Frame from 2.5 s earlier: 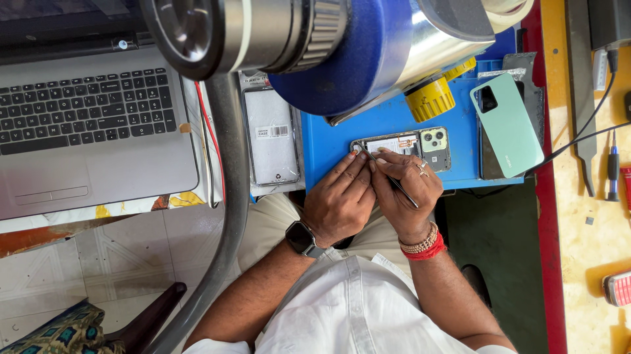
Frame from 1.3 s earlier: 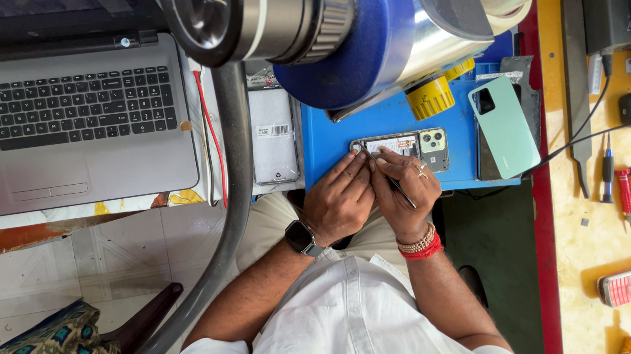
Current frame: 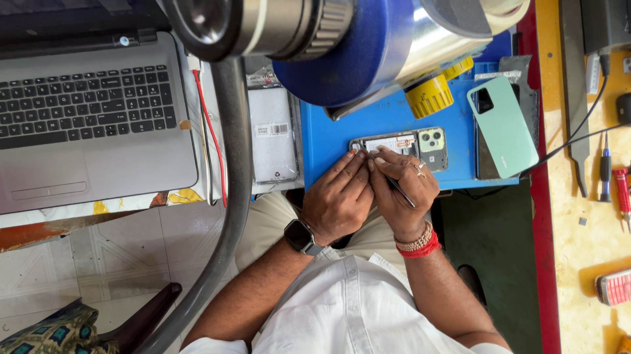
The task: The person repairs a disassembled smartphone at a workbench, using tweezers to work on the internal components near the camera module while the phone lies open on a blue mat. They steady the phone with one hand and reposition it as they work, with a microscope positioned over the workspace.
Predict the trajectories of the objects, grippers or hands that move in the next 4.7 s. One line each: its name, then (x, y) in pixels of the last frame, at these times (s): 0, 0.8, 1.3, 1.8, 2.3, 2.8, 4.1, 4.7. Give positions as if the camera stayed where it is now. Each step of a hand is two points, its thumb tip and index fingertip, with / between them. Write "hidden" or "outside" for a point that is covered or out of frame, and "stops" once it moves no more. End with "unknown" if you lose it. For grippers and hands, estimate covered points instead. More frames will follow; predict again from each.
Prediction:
metal tweezers: (391, 181) (391, 179) (397, 175) (425, 180) (393, 175) (405, 173) stops
left hand: (370, 185)/(369, 171) (370, 185)/(369, 172) (373, 182)/(372, 165) (382, 179)/(373, 145) (367, 194)/(369, 181) (371, 190)/(375, 173) (374, 186)/(378, 164) (377, 187)/(378, 161)
right hand: (371, 158)/(381, 163) (369, 160)/(380, 162) (380, 157)/(389, 162) (410, 165)/(420, 165) (371, 156)/(381, 159) (385, 154)/(394, 159) stops

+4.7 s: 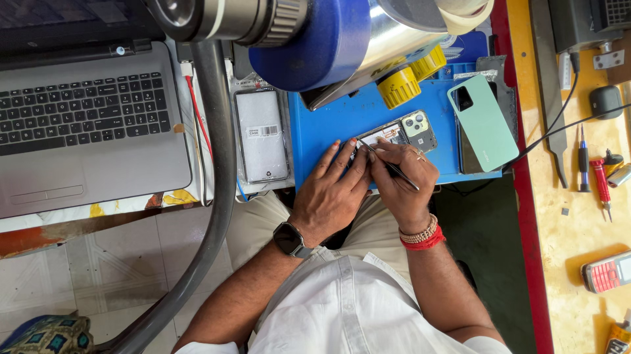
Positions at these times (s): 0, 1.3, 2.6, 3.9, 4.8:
metal tweezers: (392, 167) (412, 166) (394, 172) (409, 160) (400, 168)
left hand: (368, 186)/(368, 161) (369, 189)/(372, 163) (367, 183)/(369, 164) (378, 193)/(375, 157) (363, 179)/(371, 160)
right hand: (373, 154)/(383, 154) (392, 146)/(400, 149) (379, 154)/(387, 159) (397, 145)/(403, 147) (384, 150)/(394, 154)

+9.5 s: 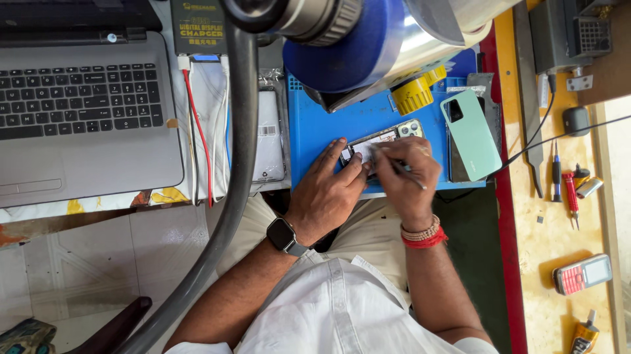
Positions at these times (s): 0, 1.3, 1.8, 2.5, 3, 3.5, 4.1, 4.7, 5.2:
metal tweezers: (400, 169) (386, 170) (385, 167) (384, 168) (384, 170) (382, 171) (390, 169) (392, 171) (399, 167)
left hand: (361, 183)/(363, 165) (357, 185)/(357, 182) (362, 184)/(355, 186) (364, 184)/(354, 186) (357, 182)/(354, 181) (356, 182)/(353, 182) (359, 182)/(358, 176) (360, 183)/(358, 171) (362, 180)/(362, 165)
right hand: (377, 153)/(383, 153) (363, 158)/(368, 159) (358, 161)/(363, 159) (360, 161)/(367, 161) (361, 157)/(369, 161) (361, 157)/(369, 161) (369, 149)/(377, 154) (372, 156)/(376, 156) (379, 150)/(385, 150)

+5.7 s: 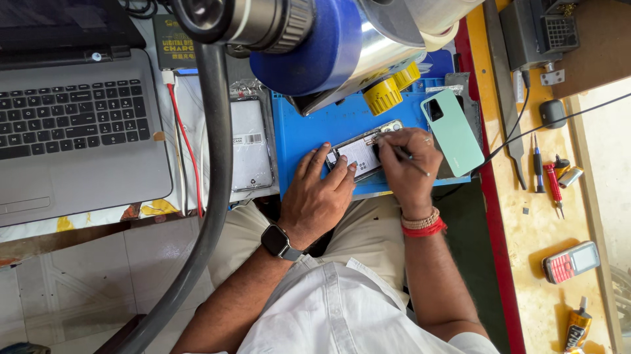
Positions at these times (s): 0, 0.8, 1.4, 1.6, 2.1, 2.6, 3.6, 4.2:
metal tweezers: (407, 158) (397, 159) (385, 174) (382, 179) (378, 180) (376, 180) (369, 183) (368, 183)
left hand: (353, 185)/(350, 167) (360, 183)/(361, 147) (361, 183)/(355, 120) (360, 181)/(354, 116) (361, 181)/(350, 112) stops
right hand: (379, 142)/(387, 144) (373, 147)/(380, 146) (365, 155)/(372, 156) (362, 158)/(367, 159) (360, 157)/(366, 159) (360, 160)/(364, 160) (351, 161)/(358, 163) (355, 162)/(358, 163)

